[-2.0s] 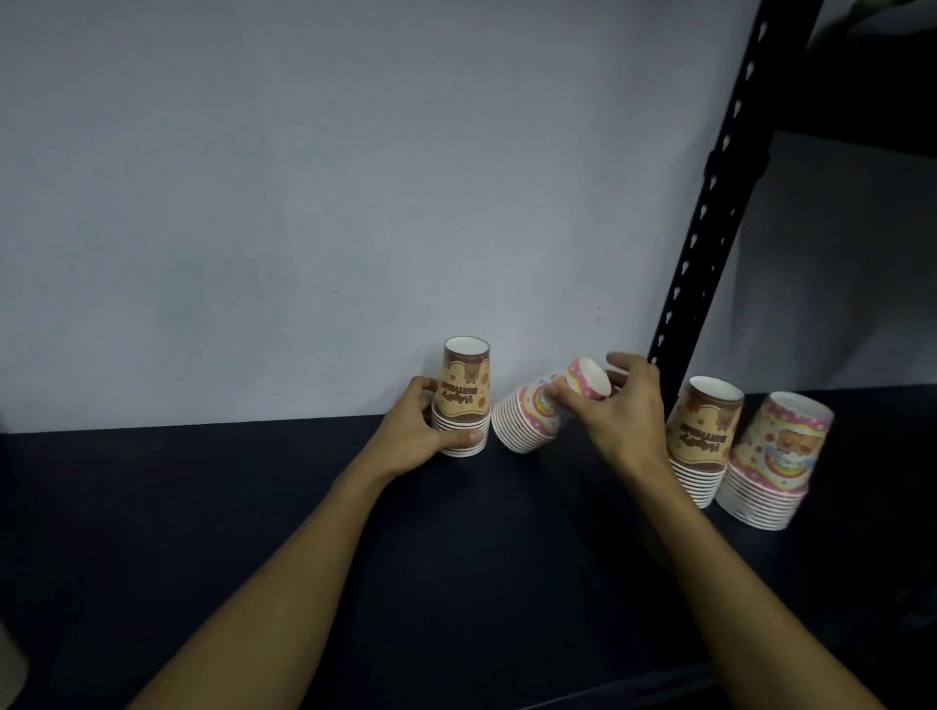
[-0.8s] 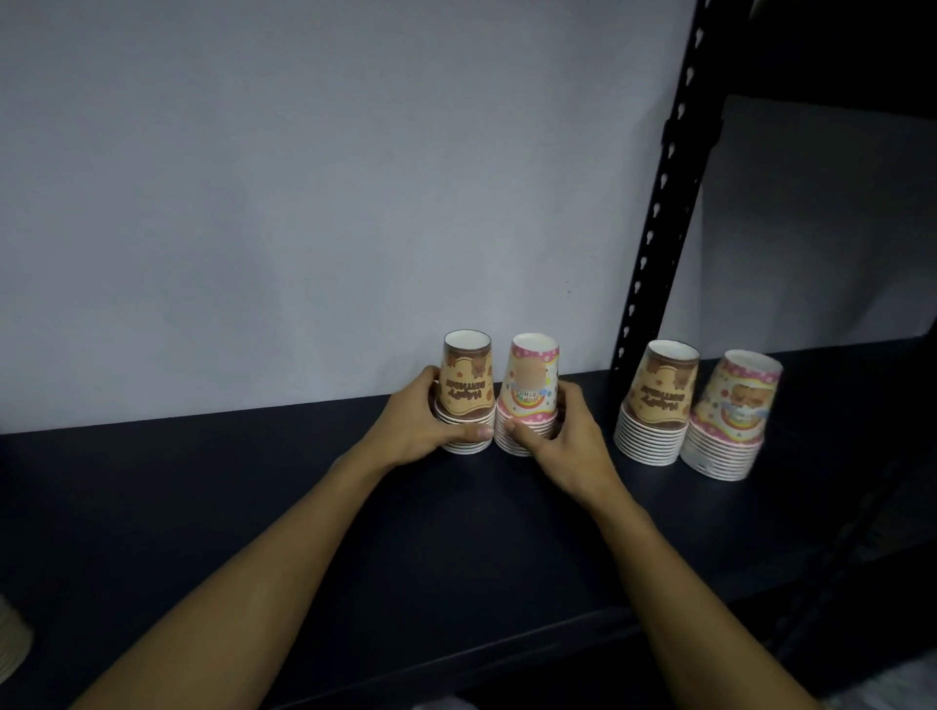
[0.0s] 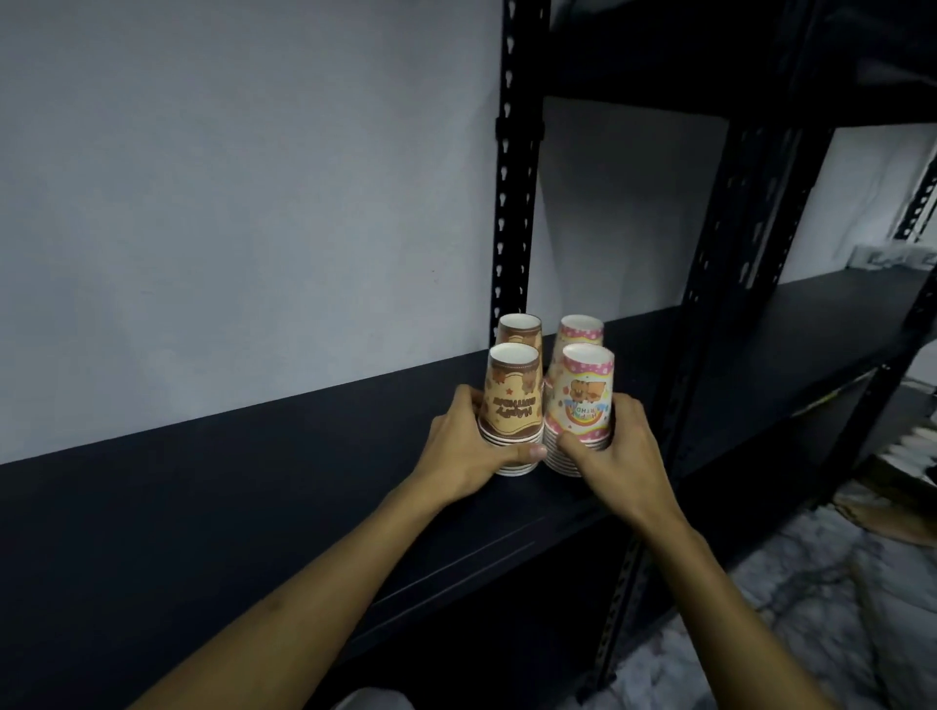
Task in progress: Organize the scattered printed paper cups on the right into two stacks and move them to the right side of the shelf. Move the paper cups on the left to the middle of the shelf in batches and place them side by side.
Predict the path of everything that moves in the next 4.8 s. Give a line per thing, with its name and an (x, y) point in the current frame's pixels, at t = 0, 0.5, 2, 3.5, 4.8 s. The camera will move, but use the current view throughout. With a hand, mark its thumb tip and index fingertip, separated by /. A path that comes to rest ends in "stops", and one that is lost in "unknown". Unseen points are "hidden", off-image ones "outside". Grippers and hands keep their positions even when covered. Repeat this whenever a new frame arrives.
left hand: (548, 454)/(496, 400) (551, 442)/(506, 398) (558, 451)/(500, 398) (248, 556)/(198, 522) (116, 650)/(89, 595)
right hand: (556, 435)/(585, 402) (564, 425)/(595, 404) (578, 426)/(601, 406) (266, 533)/(291, 501) (130, 605)/(138, 571)

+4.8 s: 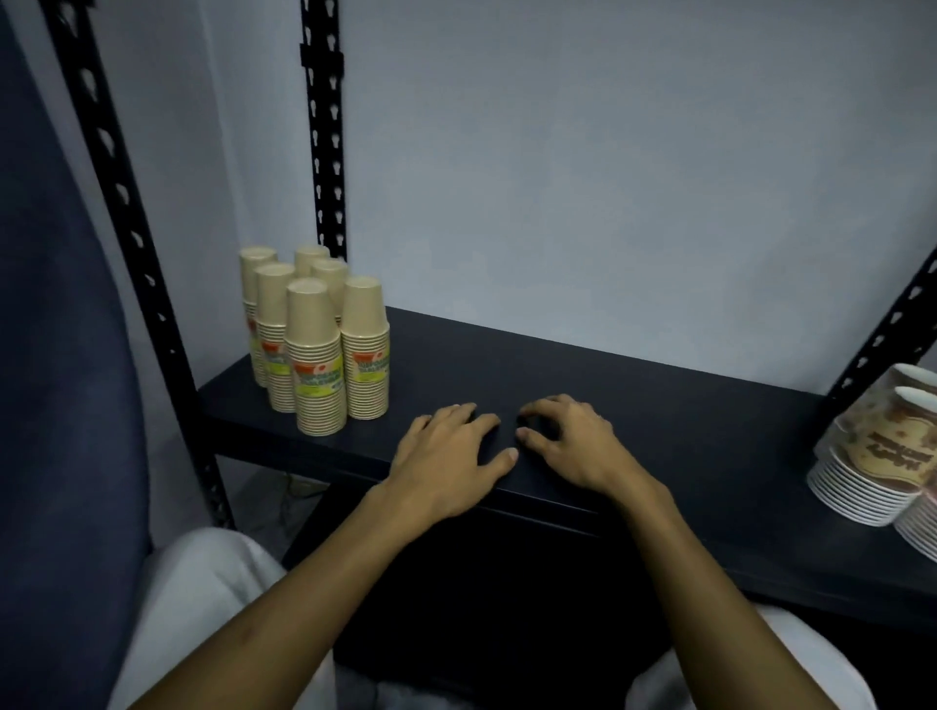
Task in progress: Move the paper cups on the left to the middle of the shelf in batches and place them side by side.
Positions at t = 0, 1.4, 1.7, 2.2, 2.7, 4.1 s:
beige paper cup stack: (315, 359) (523, 353) (539, 340) (534, 312) (534, 310) (546, 258)
beige paper cup stack: (366, 348) (572, 356) (584, 341) (573, 311) (572, 307) (583, 279)
left hand: (515, 447)/(497, 411) (543, 389)/(515, 333) (557, 377)/(537, 332) (546, 348)/(532, 312) (544, 355)/(526, 320) (345, 259)/(312, 214)
right hand: (516, 429)/(516, 414) (549, 385)/(573, 345) (562, 376)/(584, 346) (552, 345)/(569, 316) (546, 342)/(569, 321) (370, 319)/(382, 291)

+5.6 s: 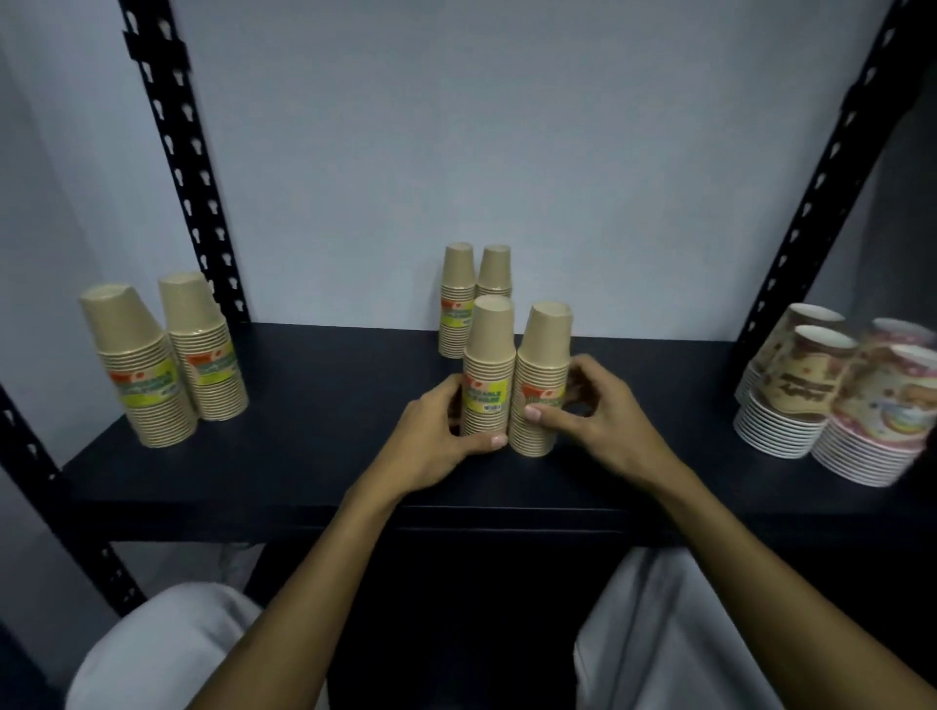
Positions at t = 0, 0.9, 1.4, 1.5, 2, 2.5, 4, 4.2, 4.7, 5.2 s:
beige paper cup stack: (488, 373) (487, 375) (463, 347) (461, 339) (458, 318) (457, 313) (455, 305) stops
beige paper cup stack: (540, 379) (540, 378) (509, 346) (504, 337) (496, 316) (494, 312) (495, 295) stops
beige paper cup stack: (139, 366) (139, 366) (139, 366) (139, 366) (139, 366) (139, 366) (139, 366) (139, 366) (145, 365) (319, 357)
beige paper cup stack: (204, 347) (204, 347) (204, 347) (204, 347) (204, 347) (204, 347) (204, 347) (204, 347) (209, 347) (369, 353)
left hand: (509, 442)/(488, 386) (513, 441)/(481, 385) (487, 408)/(462, 351) (484, 398)/(457, 344) (478, 372)/(455, 335) (478, 366)/(445, 348) (362, 433)/(328, 398) (218, 385)/(171, 343) (172, 352)/(113, 323) (330, 358)/(311, 322)
right hand: (527, 417)/(543, 378) (523, 434)/(538, 400) (495, 397)/(502, 357) (490, 387)/(498, 349) (484, 366)/(492, 336) (483, 365)/(497, 343) (393, 432)/(401, 406) (294, 394)/(303, 367) (185, 352)/(202, 306) (355, 356)/(372, 320)

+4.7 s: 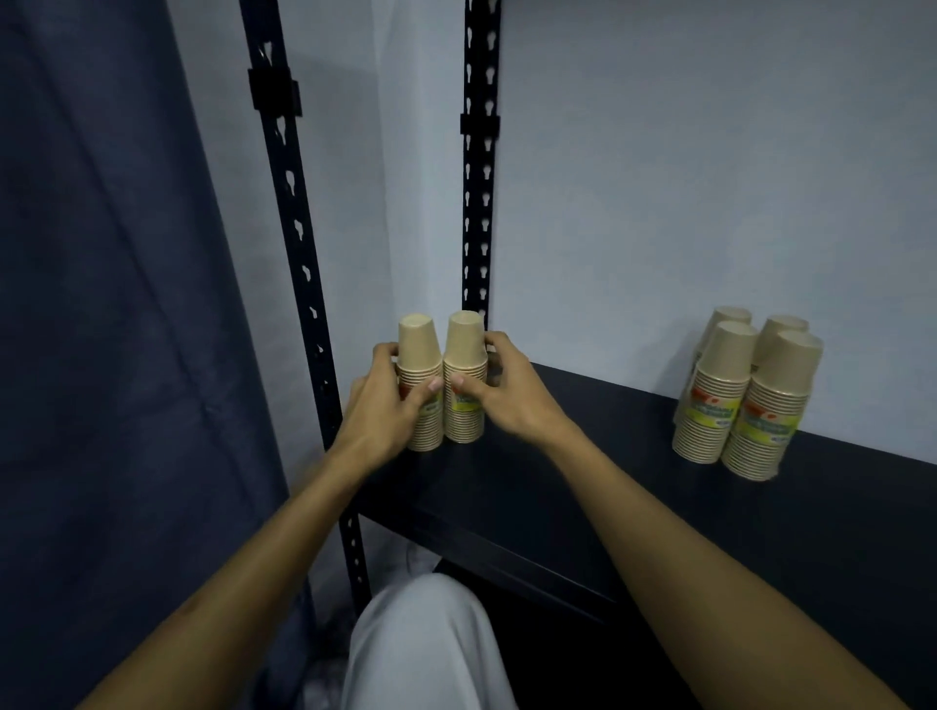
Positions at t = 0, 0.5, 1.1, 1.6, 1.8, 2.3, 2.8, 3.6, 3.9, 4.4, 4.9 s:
beige paper cup stack: (420, 382) (560, 409) (761, 469) (750, 468) (751, 471) (753, 474) (751, 474) (710, 415) stops
beige paper cup stack: (466, 376) (614, 419) (845, 498) (836, 495) (836, 496) (839, 498) (835, 500) (773, 432) stops
left hand: (443, 377)/(407, 344) (573, 415)/(559, 372) (790, 485)/(765, 413) (771, 554)/(745, 469) (775, 558)/(744, 475) (781, 569)/(737, 480) (782, 573)/(736, 481) (733, 488)/(685, 432) (732, 487)/(681, 434) (702, 416)/(650, 397) (695, 321)/(680, 352)
right hand: (451, 378)/(469, 339) (602, 421)/(625, 385) (844, 508)/(865, 459) (796, 561)/(827, 493) (794, 565)/(827, 504) (803, 567)/(834, 510) (797, 566)/(836, 516) (736, 485)/(773, 443) (744, 487)/(790, 450) (841, 431)/(841, 429) (842, 356)/(770, 371)

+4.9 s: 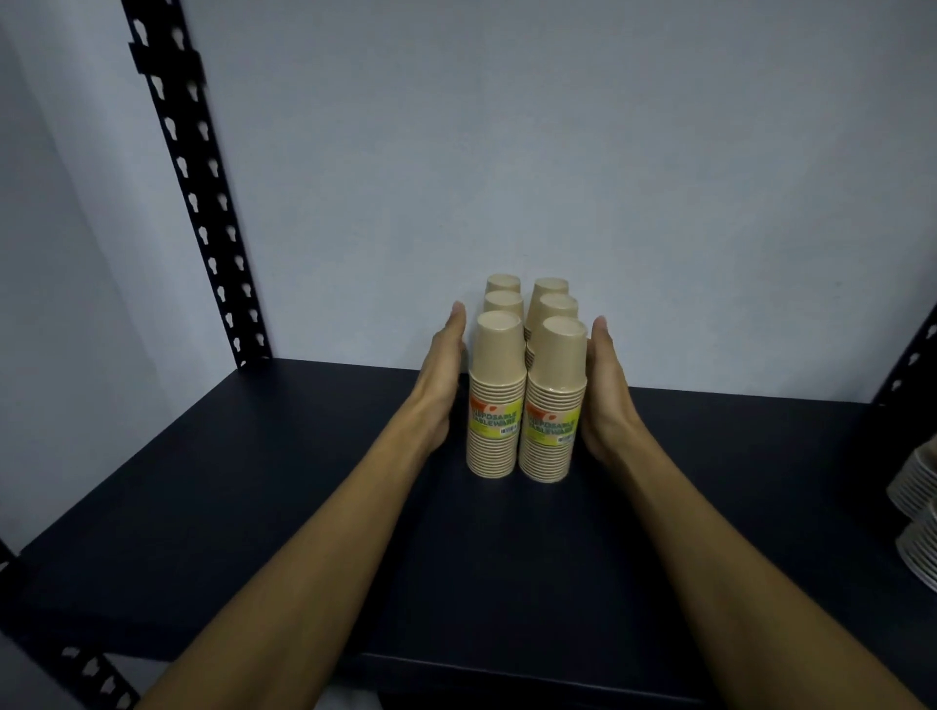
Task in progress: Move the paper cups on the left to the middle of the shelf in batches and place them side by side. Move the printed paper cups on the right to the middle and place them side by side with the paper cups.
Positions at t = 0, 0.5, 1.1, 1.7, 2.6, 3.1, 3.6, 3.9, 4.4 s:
beige paper cup stack: (495, 394) (496, 395) (490, 419) (468, 455) (462, 467) (459, 464) (473, 475) stops
beige paper cup stack: (553, 398) (554, 399) (554, 424) (539, 456) stops
left hand: (462, 297)/(470, 327) (490, 329)/(525, 358) (486, 342)/(529, 374) (458, 364)/(513, 393) (474, 516)/(456, 469) (478, 533)/(437, 466) (517, 626)/(475, 588) (759, 679)/(711, 622) outside
right hand: (595, 313)/(550, 333) (577, 331)/(526, 350) (578, 348)/(533, 369) (567, 365)/(508, 388) (526, 520)/(544, 482) (522, 539)/(557, 477) (709, 638)/(716, 581) (848, 675)/(841, 618) outside

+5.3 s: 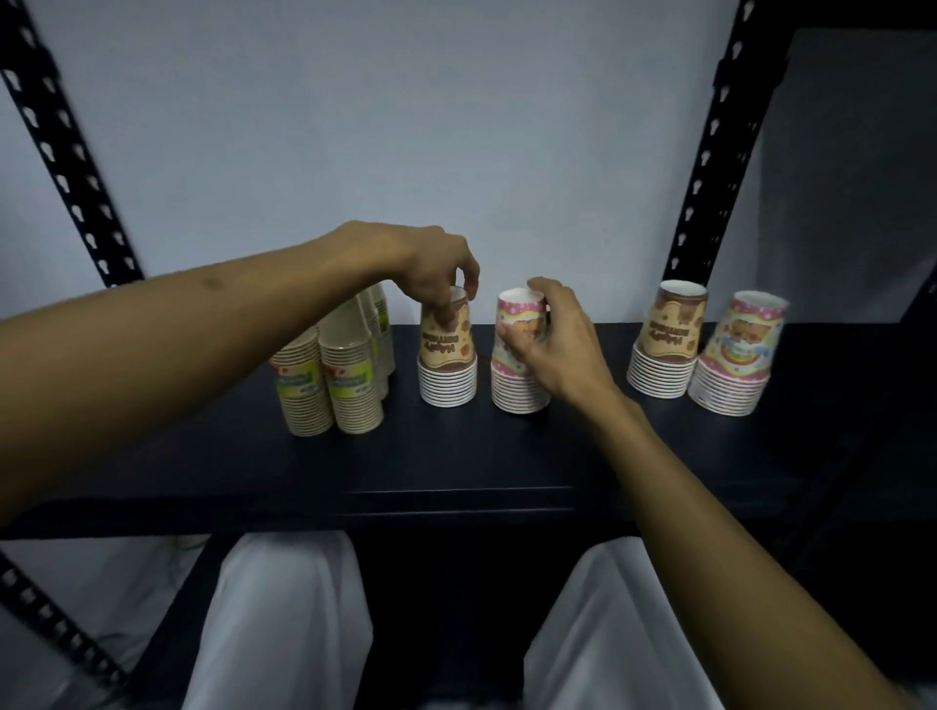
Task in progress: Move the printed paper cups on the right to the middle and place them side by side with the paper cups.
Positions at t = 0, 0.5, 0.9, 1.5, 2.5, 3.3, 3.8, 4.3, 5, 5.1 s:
brown printed paper cup stack: (447, 348) (413, 340) (409, 340) (403, 337) (413, 330) (413, 330) hidden hidden (405, 297) (405, 297)
pink printed paper cup stack: (520, 351) (469, 336) (461, 334) (451, 334) (474, 318) (474, 318) (474, 318) (474, 318) (459, 302) (459, 300)
brown printed paper cup stack: (668, 340) (668, 340) (668, 340) (668, 340) (654, 338) (456, 386) (438, 391) (416, 375) stops
pink printed paper cup stack: (738, 353) (738, 353) (738, 353) (738, 353) (721, 350) (527, 382) (511, 382) (487, 370) stops
left hand: (454, 321)/(466, 293) (421, 317)/(431, 286) (418, 316)/(429, 285) (440, 307)/(449, 259) (681, 357)/(641, 329) (492, 407)/(446, 362) (457, 354)/(441, 285) (431, 341)/(444, 297) (431, 279)/(439, 258) (425, 287)/(443, 266)
right hand: (503, 324)/(530, 279) (461, 315)/(485, 273) (458, 313)/(482, 271) (459, 319)/(488, 273) (692, 355)/(742, 326) (503, 402)/(543, 346) (499, 346)/(525, 280) (477, 339)/(494, 286) (469, 276)/(468, 256) (463, 285)/(463, 261)

